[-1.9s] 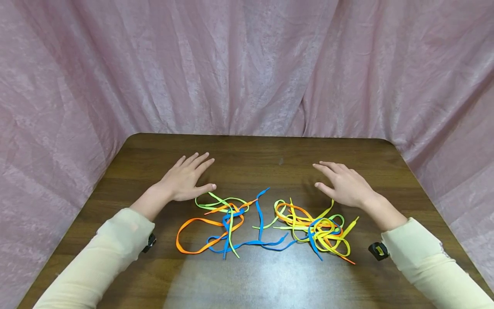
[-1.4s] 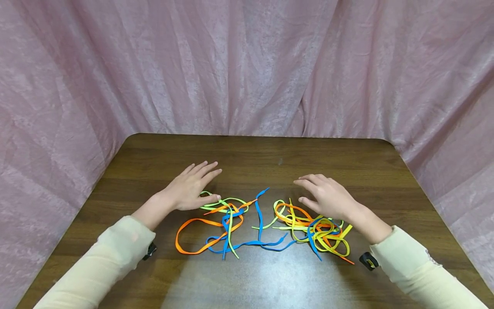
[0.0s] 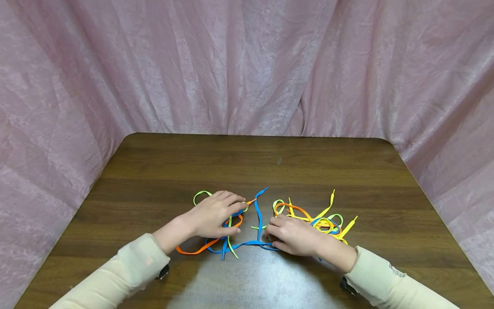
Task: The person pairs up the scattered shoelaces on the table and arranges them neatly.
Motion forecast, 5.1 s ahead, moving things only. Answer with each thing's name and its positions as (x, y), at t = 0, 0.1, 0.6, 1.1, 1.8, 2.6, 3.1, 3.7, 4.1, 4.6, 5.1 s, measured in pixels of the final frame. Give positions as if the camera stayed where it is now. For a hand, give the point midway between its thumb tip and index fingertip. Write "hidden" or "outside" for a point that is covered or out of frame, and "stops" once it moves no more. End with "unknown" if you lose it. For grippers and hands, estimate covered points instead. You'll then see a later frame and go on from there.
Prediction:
blue shoelace: (227, 243) (227, 243) (240, 244) (251, 233) (249, 224) (248, 212) (253, 206) (266, 198) (271, 194) (272, 189) (270, 185)
left hand: (241, 217) (243, 219) (246, 227) (248, 234) (239, 228) (223, 222) (218, 218) (212, 211) (204, 205) (186, 196) (171, 188)
right hand: (269, 240) (269, 240) (271, 234) (271, 222) (279, 208) (306, 196) (327, 188) (347, 182) (360, 182) (367, 184) (369, 185)

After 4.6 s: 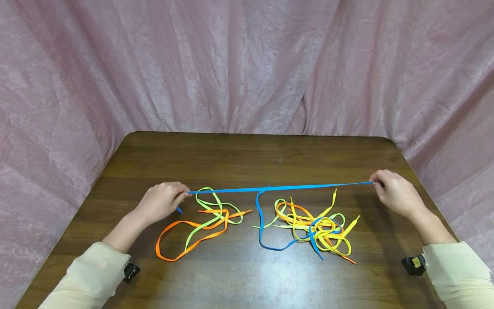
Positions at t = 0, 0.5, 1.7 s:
blue shoelace: (274, 189) (273, 185) (268, 171)
left hand: (188, 195) (172, 187) (169, 167)
right hand: (369, 183) (371, 184) (364, 175)

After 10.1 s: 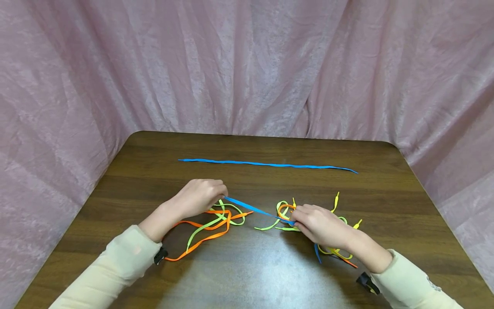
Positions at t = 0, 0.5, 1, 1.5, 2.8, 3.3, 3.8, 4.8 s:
blue shoelace: (275, 217) (275, 210) (273, 204) (269, 203) (256, 200) (254, 196) (254, 196) (264, 187)
left hand: (221, 196) (207, 194) (197, 193) (185, 190) (154, 188) (148, 189) (148, 189) (160, 182)
right hand: (292, 225) (302, 220) (312, 214) (317, 211) (336, 210) (350, 203) (358, 202) (363, 192)

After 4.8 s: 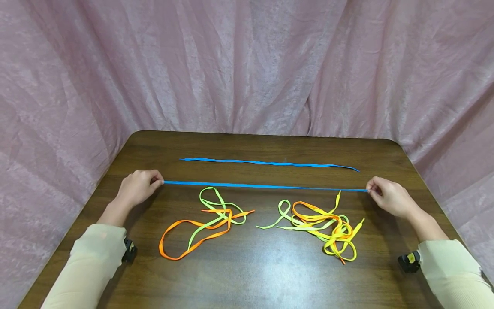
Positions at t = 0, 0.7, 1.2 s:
blue shoelace: (265, 186) (265, 177) (265, 170)
left hand: (161, 182) (165, 171) (166, 166)
right hand: (365, 190) (362, 180) (360, 172)

